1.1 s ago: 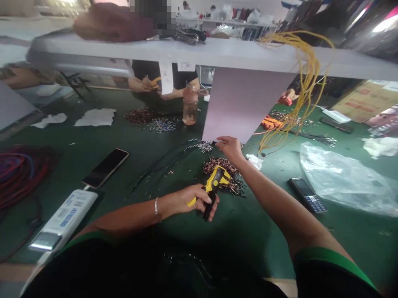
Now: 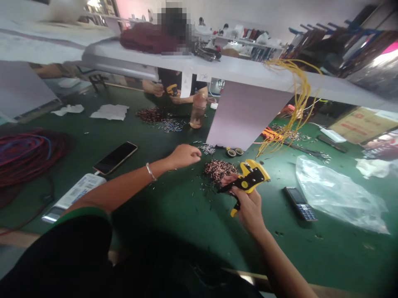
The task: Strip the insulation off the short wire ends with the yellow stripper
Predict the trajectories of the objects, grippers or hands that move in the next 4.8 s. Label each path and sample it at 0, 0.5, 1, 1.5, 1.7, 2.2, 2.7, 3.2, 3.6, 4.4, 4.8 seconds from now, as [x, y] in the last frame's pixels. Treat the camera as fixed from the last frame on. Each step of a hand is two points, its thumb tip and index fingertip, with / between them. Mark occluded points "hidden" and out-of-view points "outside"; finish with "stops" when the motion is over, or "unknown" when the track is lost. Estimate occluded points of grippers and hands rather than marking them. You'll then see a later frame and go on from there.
yellow and black wire stripper: [248, 180] [234, 187] [235, 187] [236, 188] [237, 188] [236, 191] [243, 188] stops
thin black wire: hidden hidden hidden hidden hidden [190, 143] [208, 157] [208, 163] [201, 159] [195, 153] [192, 151]
left hand: [197, 161]/[200, 159] [193, 149]/[191, 146] [194, 147]/[192, 145] [189, 148]/[188, 146] [190, 148]/[190, 146] [193, 143]/[190, 140] [212, 155]/[209, 154] [213, 160]/[208, 159] [203, 157]/[200, 156] [196, 153]/[193, 153] [192, 152]/[191, 152]
right hand: [231, 186]/[229, 178] [224, 193]/[220, 186] [225, 194]/[220, 188] [226, 194]/[221, 189] [226, 194]/[220, 190] [222, 196]/[220, 189] [228, 194]/[226, 184] [230, 205]/[224, 194] [232, 205]/[227, 197] stops

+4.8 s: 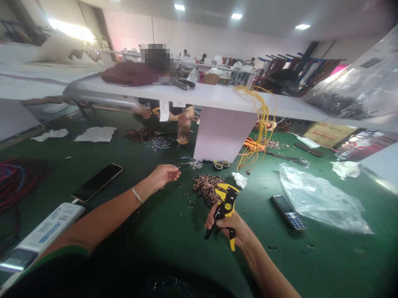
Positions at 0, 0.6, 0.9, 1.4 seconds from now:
thin black wire: [179, 169] [197, 183] [210, 208] [201, 182]
left hand: [180, 170]/[178, 170] [193, 189]/[197, 185] [210, 210]/[213, 216] [198, 181]/[201, 186]
right hand: [217, 224]/[212, 215] [218, 225]/[213, 216] [221, 221]/[216, 213] [221, 217]/[217, 208]

